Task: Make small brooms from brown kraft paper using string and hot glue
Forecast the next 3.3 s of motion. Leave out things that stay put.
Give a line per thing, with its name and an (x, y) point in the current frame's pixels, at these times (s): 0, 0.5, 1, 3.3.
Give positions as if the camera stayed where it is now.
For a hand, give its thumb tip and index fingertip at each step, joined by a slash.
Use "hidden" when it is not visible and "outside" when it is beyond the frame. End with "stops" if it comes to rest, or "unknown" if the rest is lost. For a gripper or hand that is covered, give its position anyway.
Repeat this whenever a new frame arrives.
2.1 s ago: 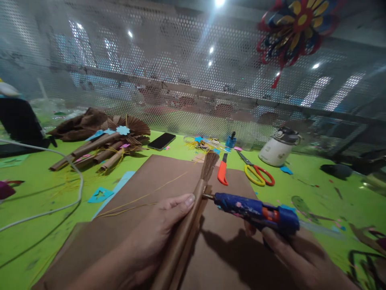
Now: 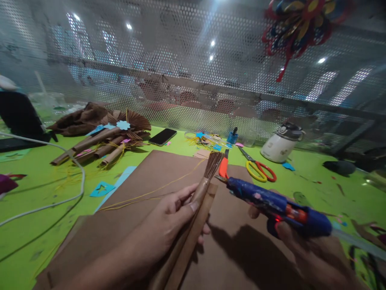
brown paper broom with yellow string: (192, 222) (198, 220) (203, 218) (199, 215)
blue hot glue gun: (277, 209) (271, 206) (266, 203) (268, 215)
left hand: (205, 202)/(205, 186) (204, 200)/(212, 189) (206, 204)/(214, 190) (203, 211)/(209, 188)

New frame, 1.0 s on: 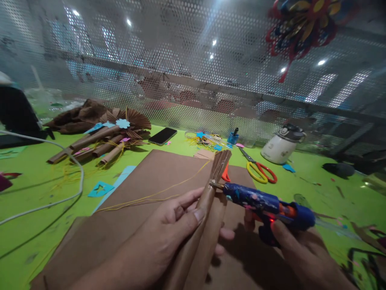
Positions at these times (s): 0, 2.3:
blue hot glue gun: (269, 206) (272, 219)
left hand: (209, 207)/(217, 192) (206, 215)/(211, 190)
right hand: (267, 223)/(256, 220) (272, 236)/(259, 229)

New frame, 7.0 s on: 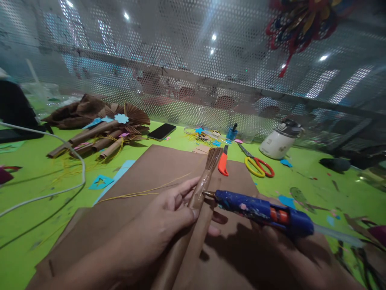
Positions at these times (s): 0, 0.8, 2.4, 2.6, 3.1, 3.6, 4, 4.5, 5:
brown paper broom with yellow string: (195, 216) (195, 218) (198, 214) (203, 209) (195, 201) (192, 197) (198, 205) (200, 212) (213, 223)
blue hot glue gun: (263, 213) (263, 216) hidden (269, 190) (266, 178) (241, 189) (259, 207) stops
left hand: (206, 211)/(210, 180) (206, 210)/(210, 178) (208, 213)/(218, 185) (211, 211)/(218, 187) (200, 202)/(202, 173) (199, 205)/(198, 169) (206, 212)/(210, 173) (211, 222)/(216, 180) (223, 245)/(227, 187)

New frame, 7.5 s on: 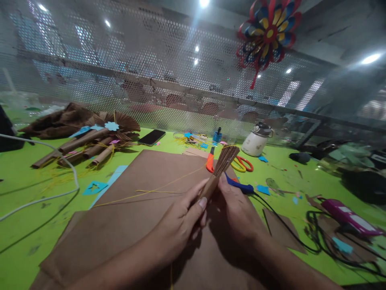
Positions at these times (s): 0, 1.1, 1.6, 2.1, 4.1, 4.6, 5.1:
brown paper broom with yellow string: (205, 195) (199, 198) (199, 197) (199, 195) (196, 184) (169, 169) (177, 243)
left hand: (210, 199)/(210, 181) (206, 197)/(204, 181) (207, 197)/(207, 180) (206, 203)/(207, 179) (205, 196)/(207, 185) (190, 180)/(189, 171) (207, 183)/(211, 189)
right hand: (217, 176)/(207, 197) (205, 183)/(204, 197) (210, 180)/(198, 193) (218, 174)/(201, 190) (214, 178)/(203, 191) (208, 187)/(202, 182) (227, 197)/(219, 192)

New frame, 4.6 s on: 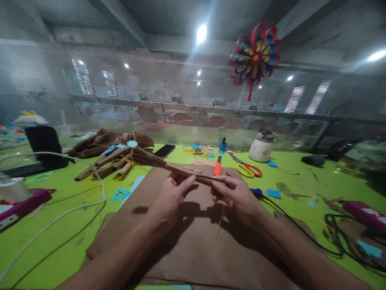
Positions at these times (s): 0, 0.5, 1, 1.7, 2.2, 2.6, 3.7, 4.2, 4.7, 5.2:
brown paper broom with yellow string: (181, 171) (190, 232) (196, 235) (187, 214) (185, 208) (183, 208) (191, 201) stops
blue hot glue gun: (254, 193) (254, 193) (254, 193) (254, 193) (233, 182) (239, 176) (238, 168) (238, 168) (239, 171) (240, 171)
left hand: (198, 178)/(197, 172) (210, 176)/(215, 183) (221, 210)/(225, 213) (207, 190)/(206, 197) (204, 183)/(203, 186) (195, 182)/(200, 180) (202, 183)/(207, 186) (204, 182)/(207, 184) stops
right hand: (214, 184)/(209, 182) (231, 192)/(224, 190) (227, 195)/(219, 192) (243, 167)/(242, 169) (246, 192)/(238, 187) (247, 189)/(240, 181) (247, 182)/(239, 196) (247, 182)/(237, 193) (245, 189)/(236, 190) (246, 189)/(237, 190)

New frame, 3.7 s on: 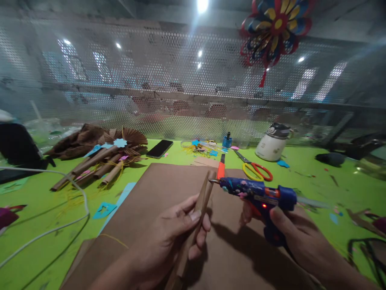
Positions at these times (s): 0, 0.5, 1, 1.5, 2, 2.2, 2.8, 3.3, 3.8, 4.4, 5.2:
blue hot glue gun: (258, 197) (259, 198) (260, 203) (262, 203) (261, 216) (261, 221) (265, 208) (263, 223) (266, 214) (264, 229) (267, 223)
left hand: (204, 214)/(211, 216) (207, 215)/(212, 215) (207, 216)/(212, 217) (209, 217)/(214, 216) (206, 218)/(216, 206) (204, 217)/(216, 206) (207, 217)/(216, 210) (205, 216)/(213, 208) stops
right hand: (266, 209)/(252, 221) (267, 211)/(250, 218) (263, 221)/(248, 214) (265, 221)/(250, 213) (262, 231)/(250, 218) (262, 233)/(251, 218) (267, 222)/(257, 220) (268, 237)/(251, 213) (271, 234)/(257, 222) (272, 258)/(255, 229) (273, 245)/(259, 232)

